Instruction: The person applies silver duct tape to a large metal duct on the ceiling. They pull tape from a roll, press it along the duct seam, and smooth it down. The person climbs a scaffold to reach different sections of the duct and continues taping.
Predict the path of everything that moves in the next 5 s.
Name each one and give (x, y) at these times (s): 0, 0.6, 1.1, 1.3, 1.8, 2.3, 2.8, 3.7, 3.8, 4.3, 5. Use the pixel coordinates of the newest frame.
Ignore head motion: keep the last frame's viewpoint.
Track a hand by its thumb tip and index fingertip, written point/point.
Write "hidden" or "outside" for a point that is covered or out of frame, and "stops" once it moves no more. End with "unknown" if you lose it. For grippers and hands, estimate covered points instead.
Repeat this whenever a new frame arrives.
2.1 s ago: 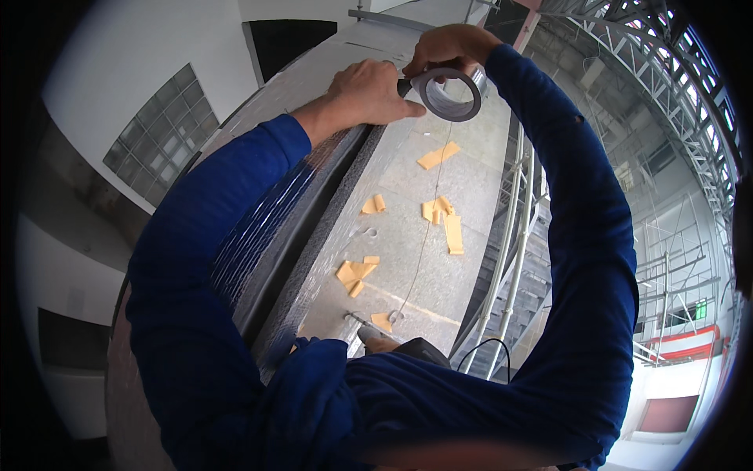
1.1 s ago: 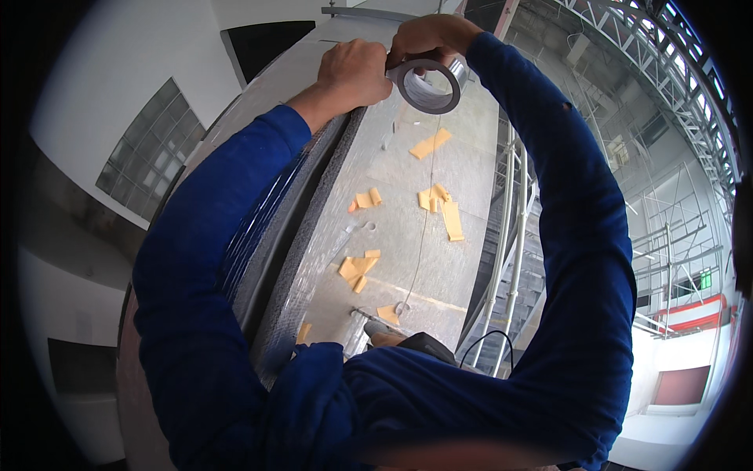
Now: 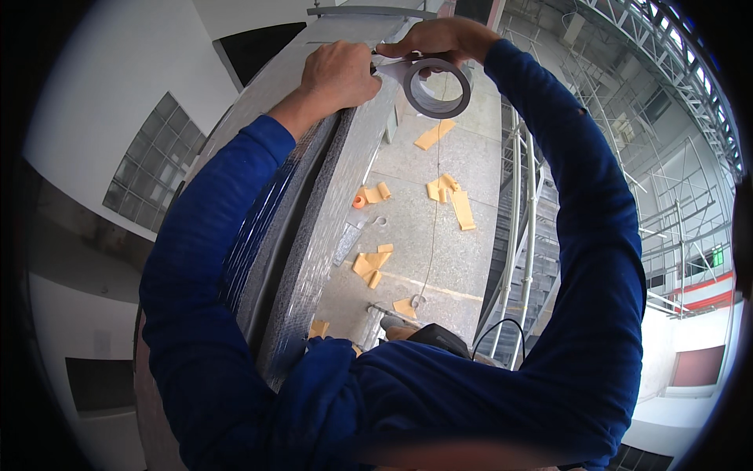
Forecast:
roll of silver foil tape: (438, 87) (445, 98) (449, 106) (449, 104) (451, 108) (450, 115) (443, 125) (407, 131) (408, 132) (398, 129) (433, 177)
left hand: (371, 80)/(357, 69) (370, 80)/(359, 71) (370, 80)/(359, 71) (370, 80)/(359, 72) (369, 78)/(360, 72) (372, 81)/(362, 73) (372, 86)/(362, 73) (374, 66)/(352, 58) (378, 60)/(355, 55) (376, 70)/(358, 54) (374, 81)/(352, 67)
right hand: (373, 49)/(397, 62) (380, 56)/(409, 69) (386, 66)/(412, 78) (385, 62)/(412, 78) (390, 69)/(414, 81) (393, 73)/(415, 89) (390, 82)/(408, 96) (373, 85)/(384, 102) (372, 84)/(382, 100) (378, 85)/(379, 92) (426, 135)/(428, 141)

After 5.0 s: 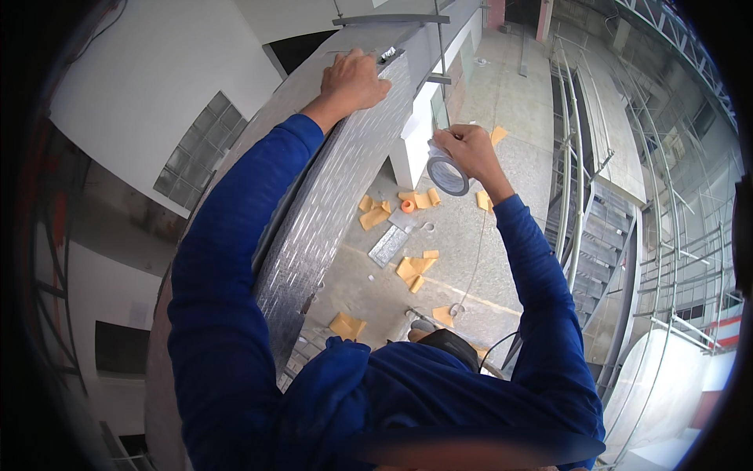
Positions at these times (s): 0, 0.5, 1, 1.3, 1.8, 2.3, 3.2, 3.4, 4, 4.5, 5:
roll of silver foil tape: (447, 174) (450, 195) (458, 203) (460, 204) (458, 212) (444, 219) (440, 232) (431, 233) (404, 244) (377, 264) (370, 289)
left hand: (385, 82)/(367, 70) (379, 82)/(359, 81) (380, 83)/(361, 76) (384, 82)/(365, 73) (277, 101)/(270, 111) (281, 104)/(278, 101) (277, 99)/(272, 112) (273, 102)/(269, 111) (280, 309)/(236, 255) (257, 305)/(228, 269) (338, 323)/(328, 292)
right hand: (439, 133)/(444, 139) (446, 153)/(448, 162) (454, 161)/(456, 170) (456, 162)/(459, 172) (450, 168)/(453, 180) (434, 173)/(441, 188) (430, 186)/(434, 198) (423, 185)/(426, 197) (386, 200)/(390, 208) (356, 222)/(359, 226) (353, 240)/(353, 248)

